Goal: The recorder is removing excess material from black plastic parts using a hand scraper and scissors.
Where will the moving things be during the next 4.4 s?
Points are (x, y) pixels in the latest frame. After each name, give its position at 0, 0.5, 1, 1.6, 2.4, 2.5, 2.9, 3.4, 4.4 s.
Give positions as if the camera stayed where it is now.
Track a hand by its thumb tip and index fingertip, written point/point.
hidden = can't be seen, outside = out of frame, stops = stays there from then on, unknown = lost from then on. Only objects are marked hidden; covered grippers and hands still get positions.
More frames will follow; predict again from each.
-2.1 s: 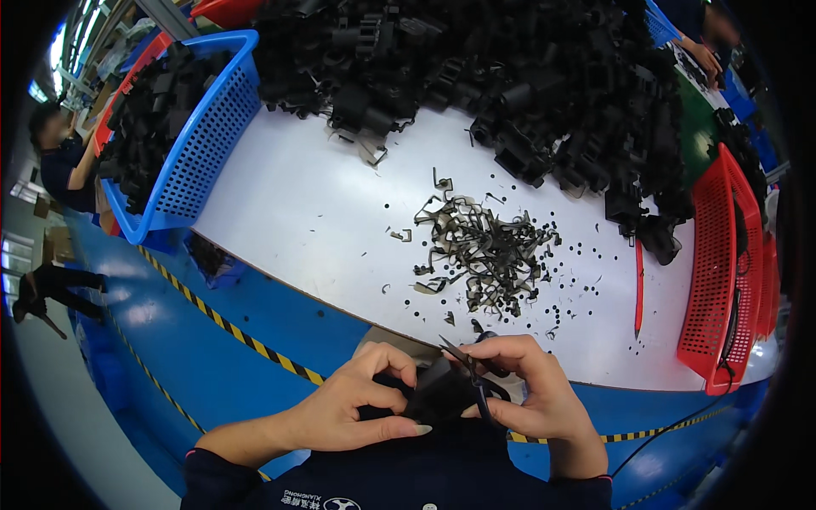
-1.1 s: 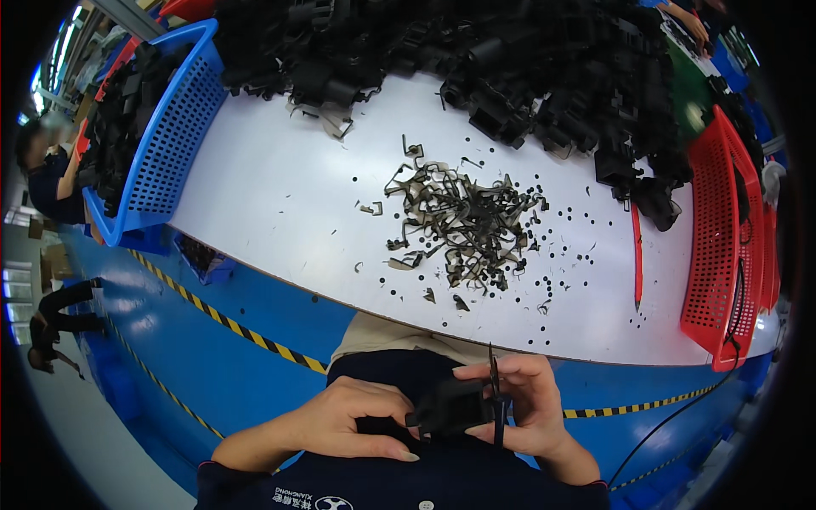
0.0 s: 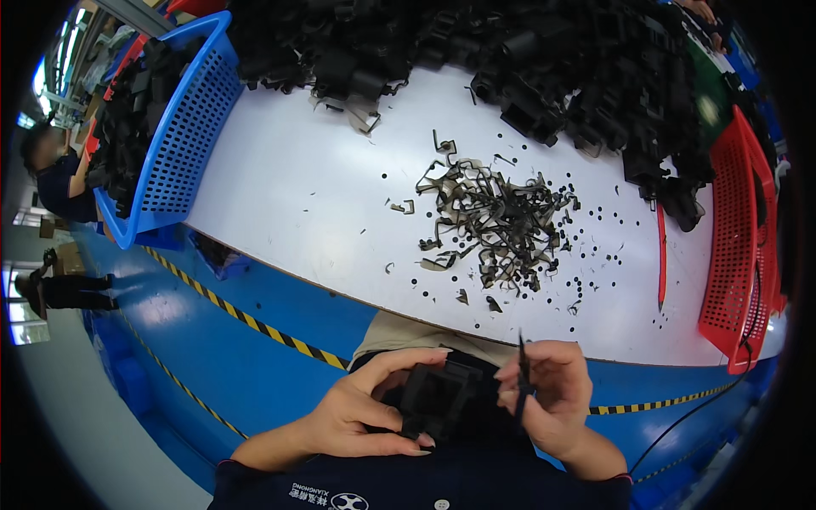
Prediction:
black plastic housing: (439, 399) (425, 366) (437, 363) (448, 362) (450, 370) (451, 370) (413, 370) (402, 364) (421, 362)
black scissors: (523, 380) (497, 434) (508, 422) (512, 420) (509, 426) (509, 426) (601, 396) (543, 388) (480, 331)
left hand: (417, 455)/(427, 438) (433, 430)/(437, 412) (443, 424)/(445, 409) (451, 424)/(454, 407) (448, 432)/(446, 419) (446, 432)/(447, 420) (410, 435)/(419, 412) (416, 440)/(417, 409) (423, 423)/(429, 392)
right hand: (502, 398)/(522, 350) (490, 435)/(457, 425) (500, 424)/(471, 414) (508, 420)/(478, 410) (504, 430)/(477, 409) (506, 430)/(476, 408) (575, 402)/(566, 366) (540, 402)/(536, 361) (448, 382)/(474, 291)

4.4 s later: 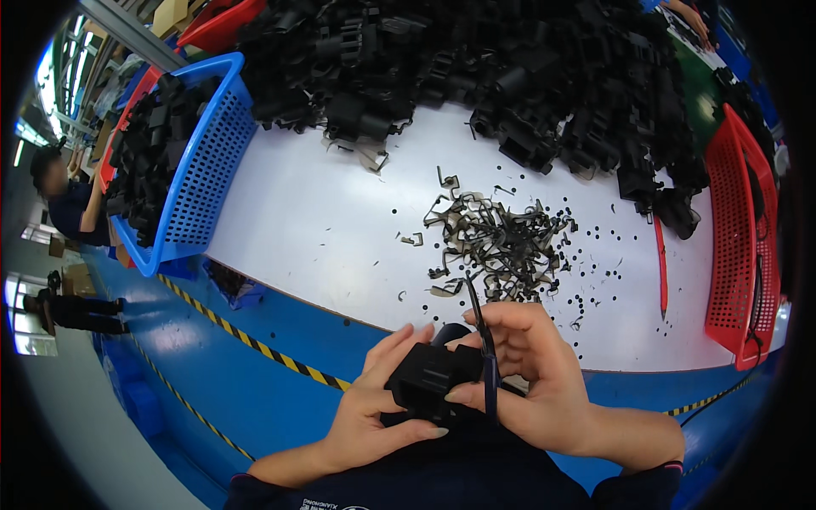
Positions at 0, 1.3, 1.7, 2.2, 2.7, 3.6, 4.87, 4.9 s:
black plastic housing: (433, 379) (331, 352) (327, 357) (326, 355) (328, 353) (328, 345) (343, 347) (344, 346)
black scissors: (486, 347) (459, 414) (453, 415) (440, 416) (440, 416) (437, 412) (453, 417) (453, 416)
left hand: (437, 436)/(442, 407) (408, 384)/(365, 337) (402, 385)/(346, 338) (398, 384)/(359, 354) (391, 386)/(380, 357) (390, 393)/(381, 358) (407, 397)/(395, 363) (403, 397)/(396, 365)
right hand: (459, 394)/(478, 312) (451, 411)/(413, 412) (439, 413)/(406, 411) (421, 417)/(401, 405) (418, 422)/(402, 397) (423, 418)/(407, 389) (440, 424)/(421, 394) (441, 424)/(421, 393)

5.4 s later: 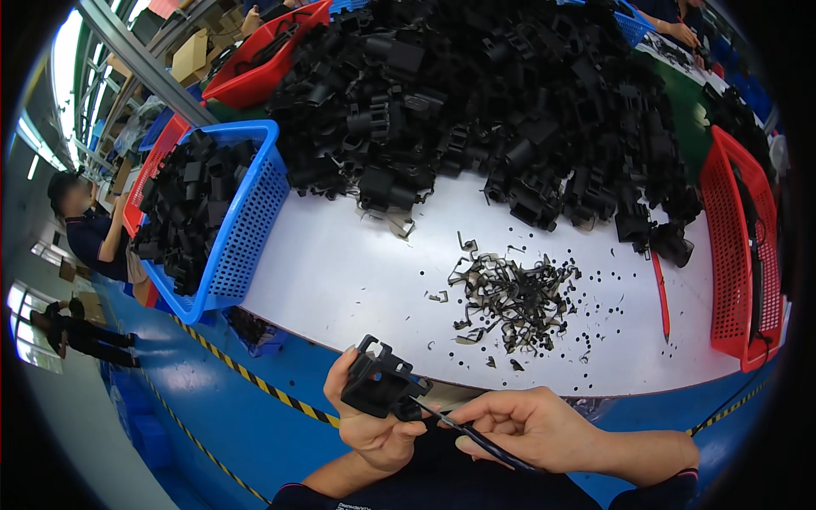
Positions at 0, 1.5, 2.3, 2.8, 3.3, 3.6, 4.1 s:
black plastic housing: (381, 384) (443, 401) (448, 390) (443, 429) (442, 432) (443, 449) (443, 462)
black scissors: (476, 437) (506, 396) (513, 375) (496, 446) (510, 396) (499, 404) (496, 415)
left hand: (427, 432)/(426, 401) (482, 446)/(474, 426) (475, 445)/(471, 428) (403, 460)/(472, 385) (425, 488)/(457, 407) (449, 488)/(468, 425) (443, 494)/(463, 445)
right hand: (464, 447)/(448, 419) (475, 431)/(495, 376) (490, 408)/(493, 366) (492, 456)/(482, 419) (487, 431)/(493, 388) (480, 435)/(480, 398) (478, 428)/(467, 412)

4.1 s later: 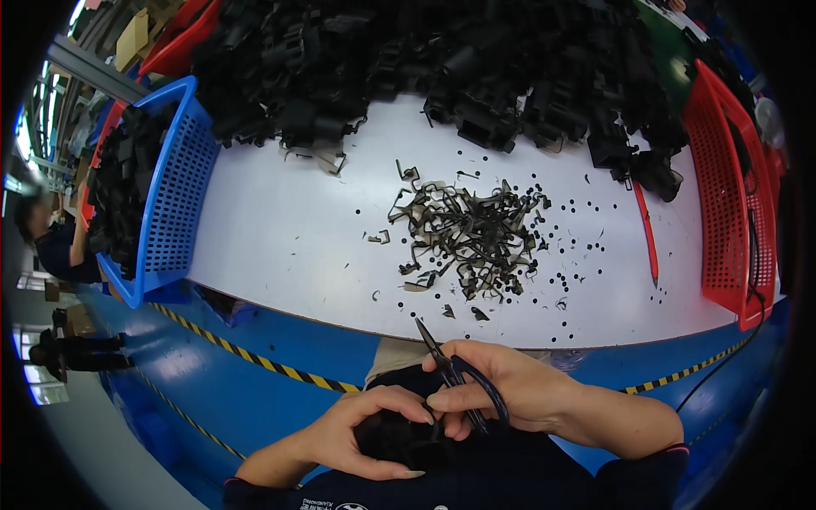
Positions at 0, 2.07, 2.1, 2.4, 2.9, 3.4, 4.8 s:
black plastic housing: (403, 436) (369, 392) (365, 394) (368, 399) (374, 400) (370, 400) (345, 400)
black scissors: (459, 377) (403, 335) (410, 337) (446, 409) (436, 392) (416, 380) (423, 402)
left hand: (410, 471)/(423, 415) (386, 439)/(378, 433) (384, 439)/(376, 434) (388, 443)/(369, 437) (393, 449)/(376, 436) (388, 449)/(368, 434) (384, 452)/(358, 433)
right hand: (436, 397)/(427, 373) (411, 358)/(391, 313) (424, 362)/(397, 320) (472, 419)/(419, 410) (471, 421)/(414, 405) (442, 425)/(402, 402) (451, 420)/(401, 410)

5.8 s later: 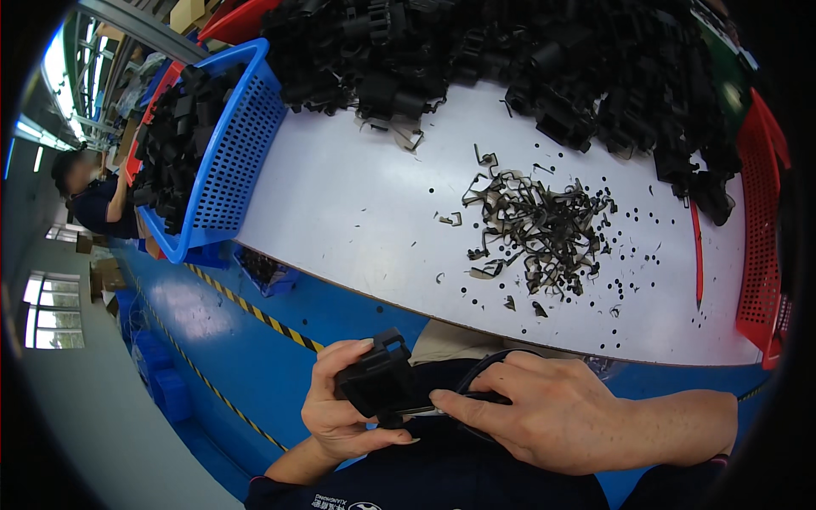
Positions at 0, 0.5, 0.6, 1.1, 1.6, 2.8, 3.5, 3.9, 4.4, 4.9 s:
black plastic housing: (379, 377) (382, 371) (384, 371) (387, 373) (383, 372) (382, 373) (397, 350) (459, 404) (474, 341) (494, 345)
black scissors: (464, 399) (472, 399) (474, 400) (474, 401) (468, 405) (453, 411) (541, 381) (728, 285) (716, 278) (716, 278)
left hand: (417, 442)/(385, 418) (417, 438)/(395, 410) (419, 438)/(399, 410) (422, 439)/(403, 411) (418, 437)/(399, 410) (418, 435)/(404, 405) (430, 420)/(421, 383) (444, 450)/(442, 373) (486, 404)/(488, 363) (369, 437)/(370, 424)
right hand: (484, 423)/(438, 400) (486, 427)/(450, 396) (493, 426)/(456, 397) (499, 426)/(458, 398) (485, 431)/(454, 402) (483, 436)/(446, 400) (543, 383)/(512, 340) (729, 286)/(743, 245) (515, 403)/(542, 286) (480, 389)/(507, 284)

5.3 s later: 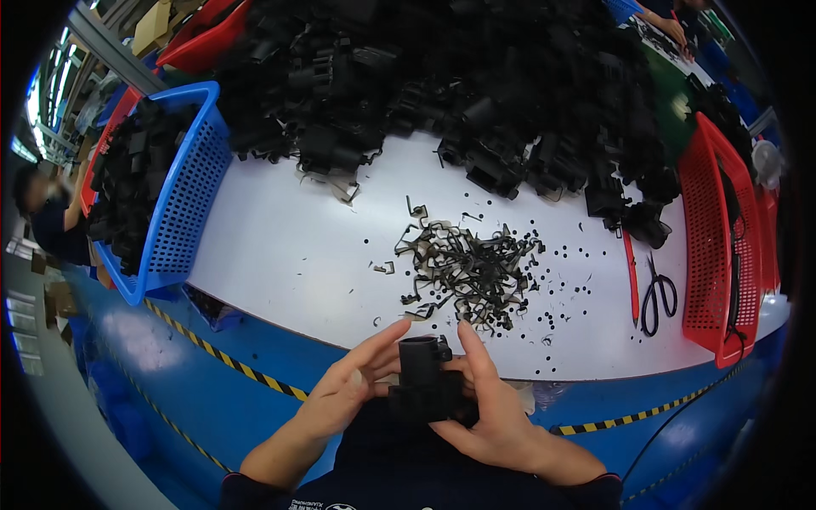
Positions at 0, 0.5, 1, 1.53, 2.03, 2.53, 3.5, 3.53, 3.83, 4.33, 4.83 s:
black plastic housing: (425, 382) (406, 372) (443, 395) (406, 401) (175, 292) hidden hidden hidden hidden hidden hidden
red hand scraper: (632, 277) (632, 277) (632, 277) (639, 269) (637, 271) (641, 267) (696, 253) (705, 259) (599, 315) hidden hidden
left hand: (371, 379)/(408, 331) (367, 343)/(423, 334) (433, 416)/(445, 370) (400, 423)/(405, 372) (199, 324)/(155, 276) (145, 149)/(132, 124) (332, 174)/(341, 160) (329, 178)/(338, 165) (330, 182)/(340, 174) (321, 184)/(334, 174) (313, 188)/(327, 180)
right hand: (430, 419)/(466, 324) (449, 419)/(443, 349) (470, 382)/(458, 349) (642, 301)/(652, 268) (650, 301)/(654, 273) (656, 302)/(659, 291) (676, 240)/(659, 215) (681, 236)/(663, 210) (571, 298)/(568, 267) (700, 265)/(655, 290) (750, 321)/(737, 332)

